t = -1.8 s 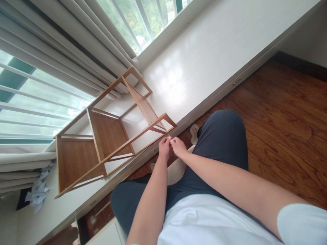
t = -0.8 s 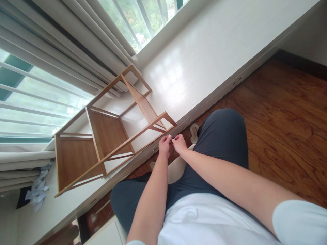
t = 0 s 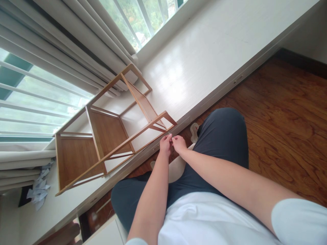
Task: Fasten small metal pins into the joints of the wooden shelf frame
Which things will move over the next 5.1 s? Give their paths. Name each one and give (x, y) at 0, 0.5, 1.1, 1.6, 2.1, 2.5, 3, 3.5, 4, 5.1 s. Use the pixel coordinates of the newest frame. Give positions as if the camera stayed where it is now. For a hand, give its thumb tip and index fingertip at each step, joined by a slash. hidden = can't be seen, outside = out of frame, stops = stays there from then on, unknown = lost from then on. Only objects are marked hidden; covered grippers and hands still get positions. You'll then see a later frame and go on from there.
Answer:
left hand: (173, 133)/(170, 136) (172, 134)/(171, 135) (171, 134)/(171, 135) (171, 133)/(171, 135) (169, 136)/(170, 137) (173, 151)/(174, 153) (180, 155)/(180, 156) (178, 154)/(179, 158) stops

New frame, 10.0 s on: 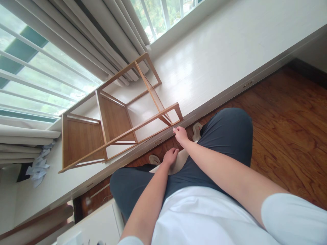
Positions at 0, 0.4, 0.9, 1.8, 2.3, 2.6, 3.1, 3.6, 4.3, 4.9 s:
left hand: (178, 149)/(178, 153) (178, 149)/(178, 153) (177, 146)/(179, 149) (174, 133)/(175, 135) (175, 133)/(177, 133) (174, 132)/(178, 132) (177, 132)/(177, 134) stops

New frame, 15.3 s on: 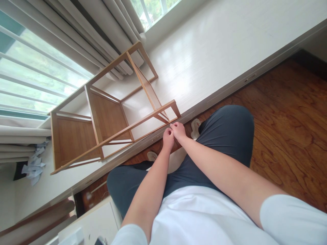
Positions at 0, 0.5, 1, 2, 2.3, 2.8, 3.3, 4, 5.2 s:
left hand: (175, 131)/(172, 134) (176, 132)/(173, 134) (172, 129)/(176, 129) (176, 128)/(176, 129) (177, 129)/(174, 132) (176, 129)/(173, 132) (175, 128)/(176, 128) (171, 126)/(174, 127) (173, 127)/(175, 130)

